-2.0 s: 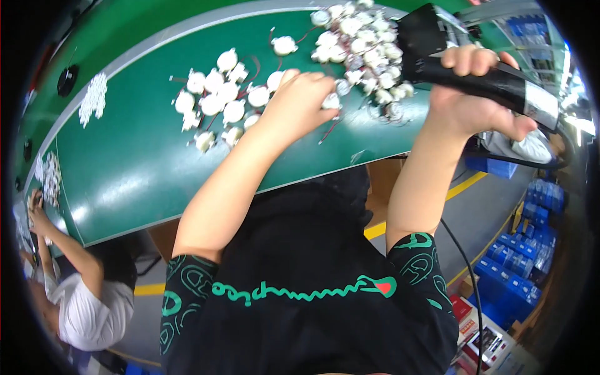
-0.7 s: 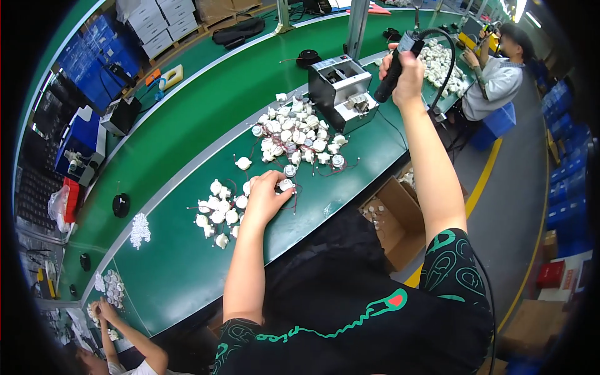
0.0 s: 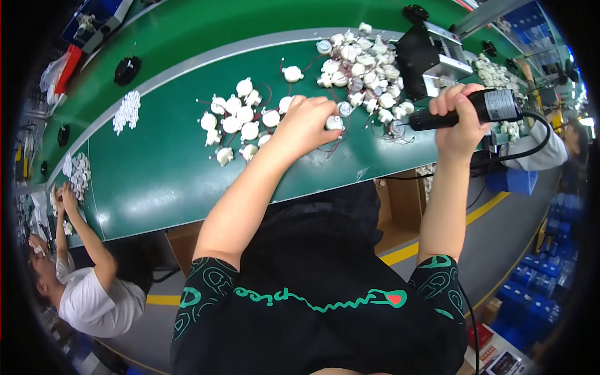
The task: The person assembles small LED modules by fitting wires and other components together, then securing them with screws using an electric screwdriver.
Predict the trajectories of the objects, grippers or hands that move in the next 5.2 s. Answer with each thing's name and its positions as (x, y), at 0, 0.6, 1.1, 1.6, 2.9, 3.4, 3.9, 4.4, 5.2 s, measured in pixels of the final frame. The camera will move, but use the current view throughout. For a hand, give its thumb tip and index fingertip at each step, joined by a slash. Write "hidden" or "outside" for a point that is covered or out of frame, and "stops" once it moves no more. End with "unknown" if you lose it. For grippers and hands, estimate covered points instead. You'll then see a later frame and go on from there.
black electric screwdriver: (466, 111) (395, 85) (389, 88) (389, 90) (503, 98) (486, 98) (402, 94) (389, 88) (401, 88)
right hand: (456, 96)/(464, 91) (377, 76)/(388, 63) (378, 77)/(386, 64) (382, 82)/(388, 64) (507, 78)/(510, 78) (484, 83)/(490, 82) (386, 81)/(395, 69) (371, 77)/(381, 66) (392, 78)/(397, 55)

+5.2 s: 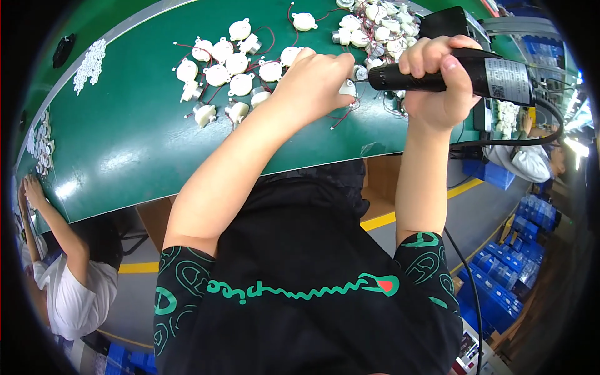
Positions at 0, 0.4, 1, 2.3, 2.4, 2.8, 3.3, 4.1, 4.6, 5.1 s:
black electric screwdriver: (452, 75) (431, 58) (546, 105) (482, 175) (479, 175) (470, 178) (468, 179) (464, 178) (464, 170) (465, 183)
round white wired module: (348, 90) (349, 91) (341, 96) (335, 83) (328, 81) (324, 85) (254, 61) (270, 68) stops
left hand: (346, 99)/(343, 76) (348, 101)/(350, 67) (343, 105)/(343, 85) (324, 97)/(333, 85) (321, 96)/(327, 86) (314, 95)/(331, 80) (255, 76)/(276, 59) (252, 126)/(274, 107) (208, 110)/(173, 59) (341, 94)/(353, 83)
right hand: (446, 61)/(457, 40) (411, 39)/(425, 24) (564, 105)/(559, 105) (483, 168)/(496, 154) (477, 168)/(491, 153) (458, 171)/(476, 153) (454, 172)/(469, 155) (450, 172)/(465, 156) (450, 163)/(466, 145) (453, 173)/(470, 157)

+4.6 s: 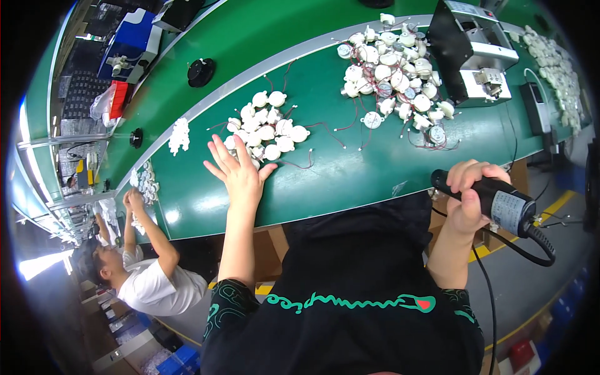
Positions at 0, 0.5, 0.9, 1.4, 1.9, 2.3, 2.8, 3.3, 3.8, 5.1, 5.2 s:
black electric screwdriver: (486, 198) (487, 214) (555, 148) (536, 104) (423, 123) (412, 113) (400, 110) (480, 114) (551, 82) (407, 103) (408, 105)
round white wired module: (372, 120) (376, 121) (377, 128) (378, 139) (377, 138) (377, 141) (377, 138) (373, 159) (368, 180) stops
round white wired module: hidden hidden (355, 98) (355, 98) (355, 98) (355, 98) (355, 98) (355, 98) (359, 88) (384, 133) (384, 134)
left hand: (273, 167)/(233, 137) (372, 138)/(377, 126) (379, 135)/(385, 123) (388, 152)/(387, 132) (387, 151)/(392, 122) (387, 152)/(395, 118) (388, 151)/(395, 115) (378, 154)/(386, 124) (355, 114)/(357, 87) (386, 143)/(386, 109) (387, 142)/(387, 111)
right hand: (463, 193)/(488, 164) (467, 204)/(493, 179) (555, 128)/(564, 126) (534, 83)/(542, 83) (412, 112)/(436, 79) (401, 101)/(423, 72) (382, 98)/(407, 81) (480, 98)/(491, 74) (546, 59)/(554, 61) (386, 91)/(407, 78) (386, 93)/(407, 79)

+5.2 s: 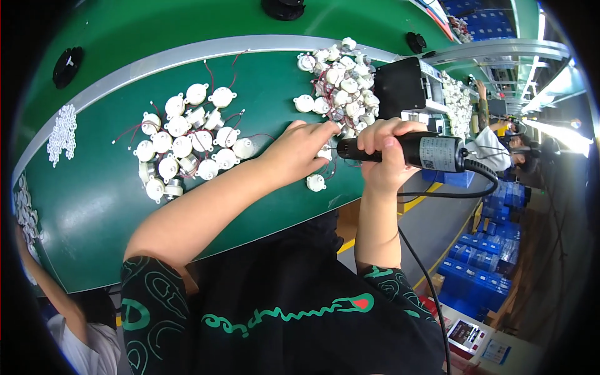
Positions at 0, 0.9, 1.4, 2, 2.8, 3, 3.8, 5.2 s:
black electric screwdriver: (401, 150) (463, 135) (412, 157) (394, 136) (453, 171) (444, 176) (437, 201) (422, 203)
round white wired module: (324, 153) (318, 176) (318, 176) (318, 176) (318, 176) (318, 176) (318, 176) hidden
round white wired module: (305, 103) (310, 116) (321, 143) (322, 145) (305, 150) (300, 152) (300, 152) hidden
left hand: (324, 161)/(336, 133) (304, 129)/(311, 109) (320, 154)/(322, 137) (322, 155)/(321, 138) (362, 150)/(363, 138) (234, 239)/(239, 215) (293, 199)/(304, 164) (280, 242)/(283, 219)
right hand: (386, 136)/(400, 128) (464, 122)/(471, 124) (400, 143)/(415, 134) (369, 119)/(388, 112) (453, 157)/(462, 150) (444, 165)/(453, 154) (434, 190)/(446, 180) (409, 190)/(428, 182)

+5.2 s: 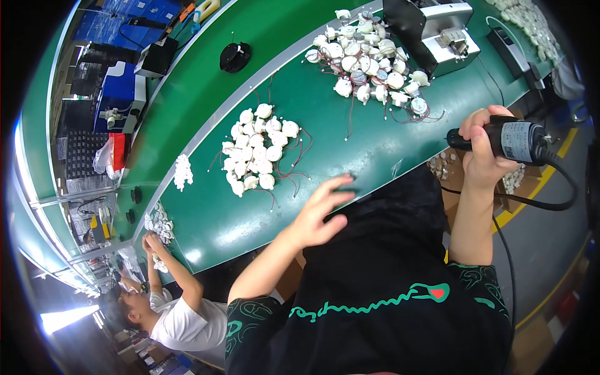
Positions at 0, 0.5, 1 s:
black electric screwdriver: (497, 140) (528, 120) (504, 14)
round white wired module: (343, 87) (349, 86) (354, 110)
left hand: (348, 218)/(352, 195) (354, 96)/(339, 76) (365, 116)/(341, 87)
right hand: (472, 125)/(492, 105) (510, 100)/(521, 87) outside

